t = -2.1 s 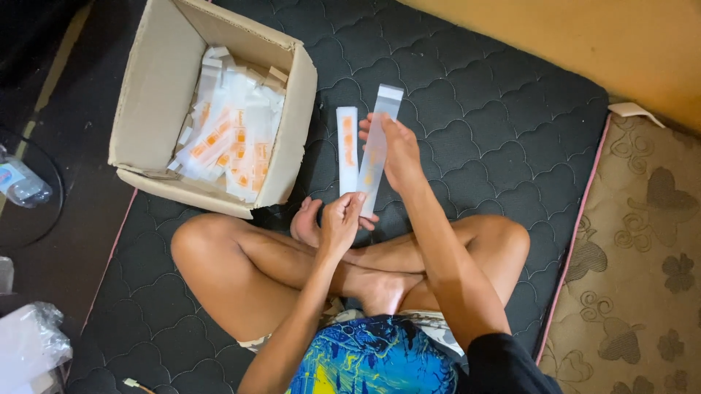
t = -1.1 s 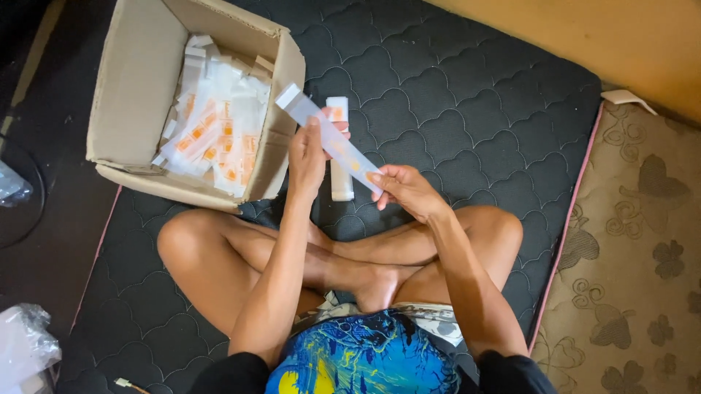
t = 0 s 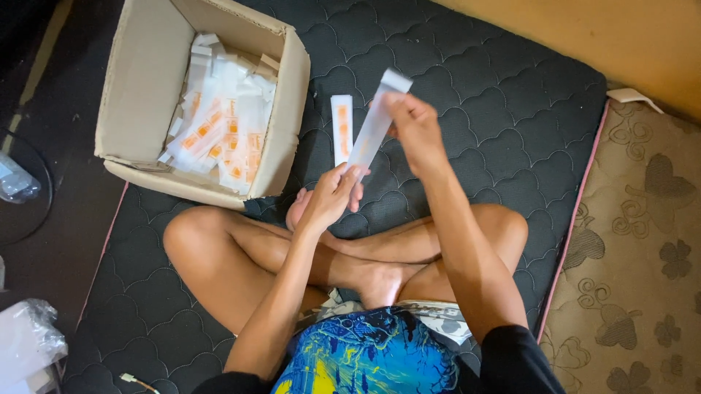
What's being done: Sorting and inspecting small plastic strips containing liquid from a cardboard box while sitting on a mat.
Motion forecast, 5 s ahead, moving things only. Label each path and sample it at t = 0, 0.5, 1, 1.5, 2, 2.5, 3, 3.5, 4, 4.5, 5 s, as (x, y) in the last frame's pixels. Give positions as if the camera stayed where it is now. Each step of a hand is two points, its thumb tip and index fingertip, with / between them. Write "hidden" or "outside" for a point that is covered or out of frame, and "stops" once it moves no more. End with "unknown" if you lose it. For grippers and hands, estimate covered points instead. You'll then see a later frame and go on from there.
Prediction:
translucent plastic strip with orange print: (373, 131) (376, 136) (365, 171) (379, 157) (390, 141) (379, 150) (355, 174) (374, 151) (352, 159) (329, 137) (357, 157)
left hand: (356, 167)/(368, 177) (349, 174)/(360, 181) (357, 173)/(364, 183) (359, 172)/(362, 178) (351, 168)/(357, 174) (336, 180)/(342, 185) (350, 158)/(351, 174) (359, 188)/(365, 201) (330, 127)/(334, 143) (317, 118)/(336, 103) (358, 147)/(360, 140)
right hand: (387, 98)/(376, 100) (356, 145)/(344, 148) (380, 127)/(365, 134) (410, 120)/(393, 123) (354, 159)/(353, 163) (405, 130)/(394, 132) (369, 141)/(359, 149) (391, 122)/(381, 133) (360, 149)/(356, 162) (364, 178)/(358, 193) (374, 133)/(364, 132)

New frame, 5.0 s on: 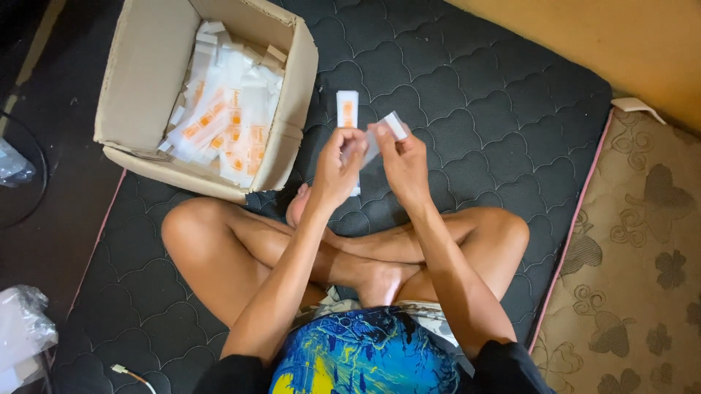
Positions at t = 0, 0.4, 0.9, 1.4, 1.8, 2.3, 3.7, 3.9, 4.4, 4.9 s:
translucent plastic strip with orange print: (363, 154) (370, 162) (385, 140) (380, 154) (395, 169) (335, 144) (350, 180) (368, 147) (375, 141) (364, 132)
left hand: (364, 144)/(366, 136) (373, 157)/(381, 166) (346, 171)/(355, 176) (340, 180)/(349, 187) (361, 183)/(361, 194) (289, 87)/(317, 94) (359, 155)/(371, 163) (357, 172)/(364, 189) (352, 173)/(346, 189) (349, 172)/(336, 153)
right hand: (381, 130)/(370, 128) (391, 122)/(378, 123) (412, 119)/(398, 123) (402, 132)/(388, 128) (405, 127)/(386, 132) (353, 168)/(353, 182) (372, 126)/(361, 130) (396, 98)/(383, 101) (423, 96)/(410, 92) (397, 131)/(368, 127)

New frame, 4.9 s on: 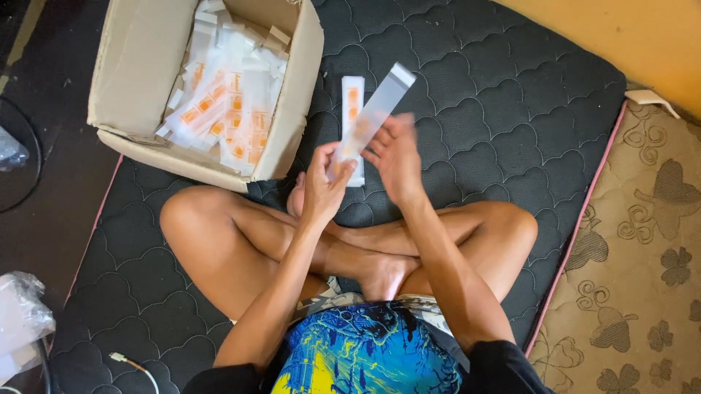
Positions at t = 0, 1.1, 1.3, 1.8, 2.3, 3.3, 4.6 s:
translucent plastic strip with orange print: (370, 120) (375, 151) (373, 162) (358, 160) (348, 148) (368, 168) (377, 160)
left hand: (354, 162)/(341, 142) (365, 153)/(368, 154) (369, 119)/(371, 116) (346, 107)/(354, 111) (328, 101)/(344, 105) (383, 137)/(385, 166) (350, 185)/(355, 188)
right hand: (405, 121)/(374, 116) (407, 130)/(404, 119) (373, 143)/(370, 147) (366, 152)/(361, 156) (363, 179)/(361, 174) (379, 129)/(375, 127) (410, 119)/(407, 126)

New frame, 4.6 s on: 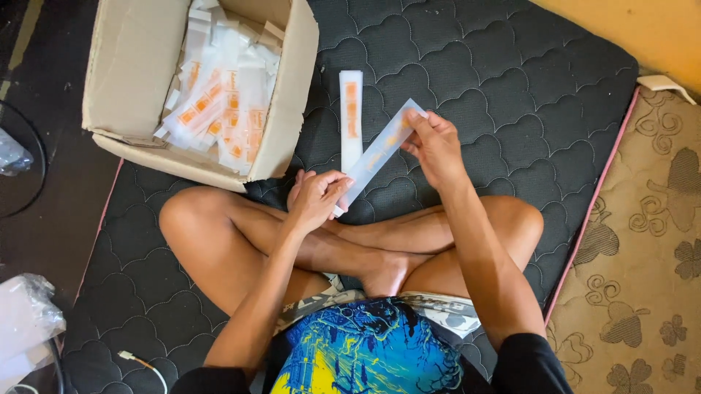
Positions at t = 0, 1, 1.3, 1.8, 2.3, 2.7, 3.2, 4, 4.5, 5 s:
translucent plastic strip with orange print: (376, 156) (384, 155) (383, 156) (365, 158) (349, 132) (376, 141) (355, 161) (355, 170) (392, 141) (387, 131)
left hand: (349, 183)/(355, 185) (363, 182)/(357, 201) (362, 174)/(364, 181) (333, 100)/(344, 123) (296, 86)/(314, 107) (328, 134)/(317, 104) (376, 151)/(374, 150) (370, 141)/(372, 150) (362, 188)/(363, 183) (360, 178)/(359, 176)
right hand: (410, 113)/(407, 120) (420, 92)/(410, 95) (406, 90)/(393, 105) (363, 133)/(361, 134) (382, 175)/(383, 175) (413, 144)/(417, 139) (388, 141)/(387, 141) (379, 137)/(380, 125) (428, 91)/(429, 83) (364, 145)/(356, 146)

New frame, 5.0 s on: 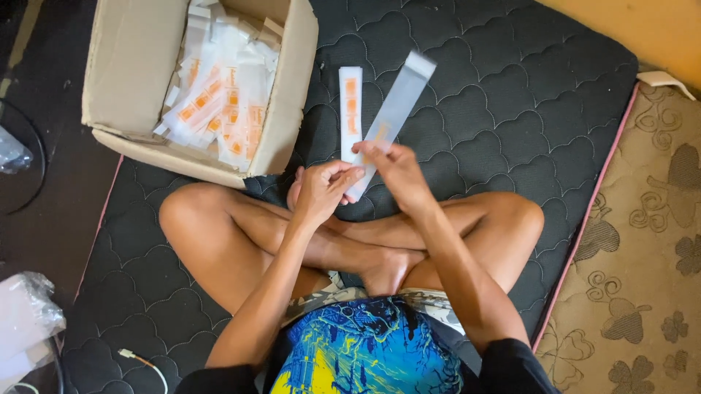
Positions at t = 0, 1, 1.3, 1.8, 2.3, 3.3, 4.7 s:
translucent plastic strip with orange print: (387, 127) (385, 151) (373, 165) (378, 154) (402, 136) (394, 138) (410, 137)
left hand: (360, 174)/(360, 172) (358, 184)/(354, 171) (358, 130)/(378, 147) (382, 157)/(388, 164) (358, 171)/(364, 175) (348, 171)/(355, 173) (352, 170)/(352, 163)
right hand: (364, 141)/(357, 142) (405, 108)/(393, 105) (383, 121)/(372, 120) (388, 118)/(377, 118) (443, 92)/(428, 87) (424, 109)/(413, 103) (473, 95)/(447, 87)

